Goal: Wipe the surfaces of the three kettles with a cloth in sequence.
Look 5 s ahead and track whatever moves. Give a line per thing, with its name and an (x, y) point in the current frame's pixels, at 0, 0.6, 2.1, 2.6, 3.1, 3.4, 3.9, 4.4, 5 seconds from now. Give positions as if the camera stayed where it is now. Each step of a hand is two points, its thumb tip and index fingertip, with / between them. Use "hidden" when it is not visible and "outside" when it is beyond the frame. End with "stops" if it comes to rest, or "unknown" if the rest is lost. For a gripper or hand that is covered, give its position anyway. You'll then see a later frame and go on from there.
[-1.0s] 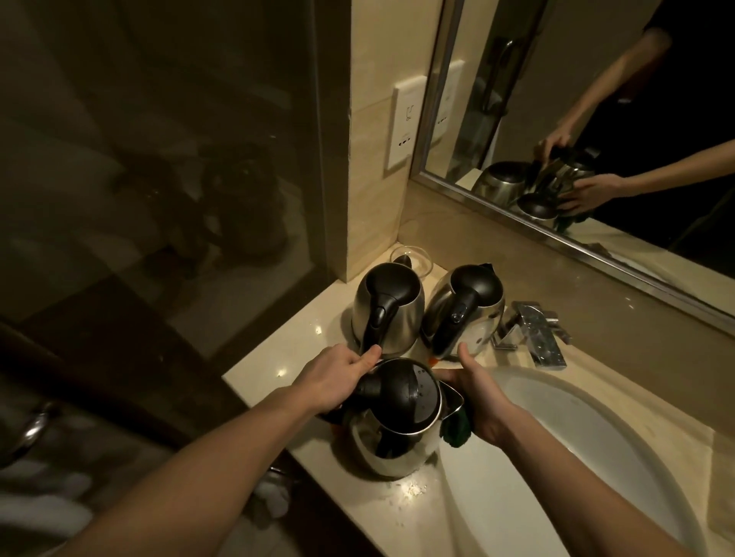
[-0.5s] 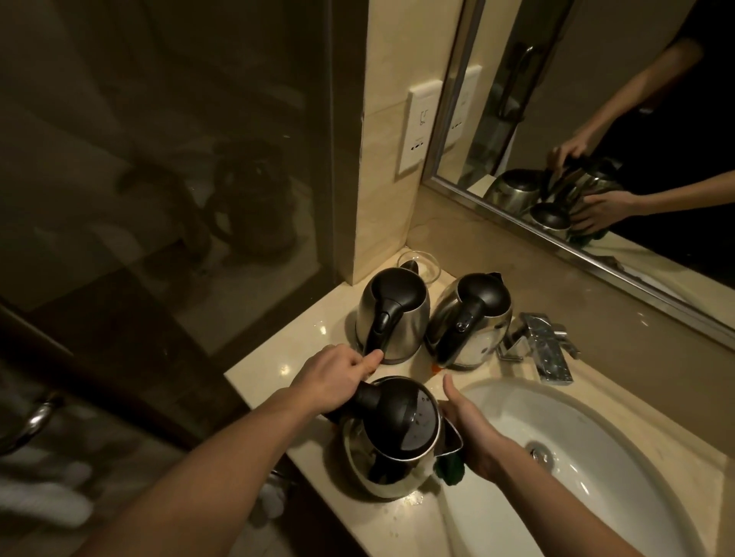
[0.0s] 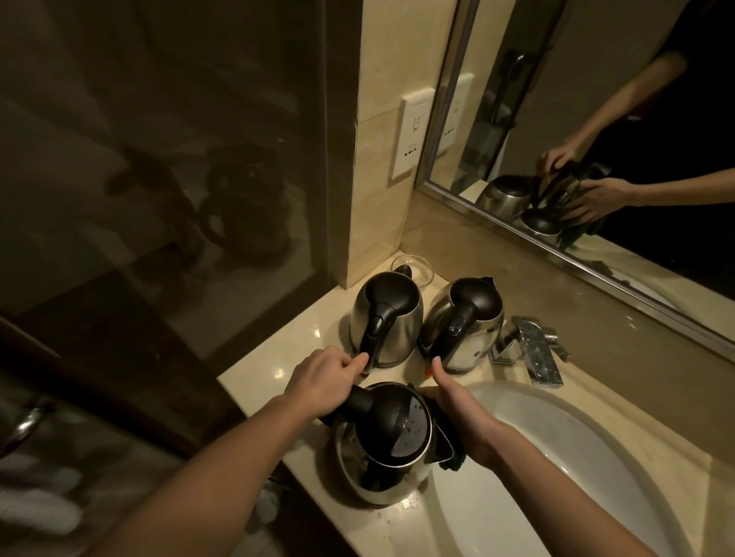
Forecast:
stainless steel kettle with black lid: (385, 443) (383, 444) (378, 447) (364, 449) (358, 427) (356, 419) (373, 429) (376, 432) (357, 459)
green cloth: (450, 446) (443, 428) (450, 410) (447, 437) (412, 477) (416, 453) (410, 481) (412, 506) outside
left hand: (365, 351)/(356, 379) (352, 344)/(351, 368) (356, 336)/(349, 354) (357, 337)/(348, 352) (353, 337)/(345, 354) (347, 342)/(339, 358) (337, 345)/(328, 363) (321, 353)/(317, 369) (352, 346)/(337, 382)
right hand: (431, 362)/(404, 398) (415, 353)/(396, 387) (383, 369)/(389, 365) (363, 389)/(430, 378) (310, 449)/(392, 410) (337, 410)/(392, 378) (333, 490)/(397, 439) (385, 476)/(415, 456) (433, 449)/(385, 484)

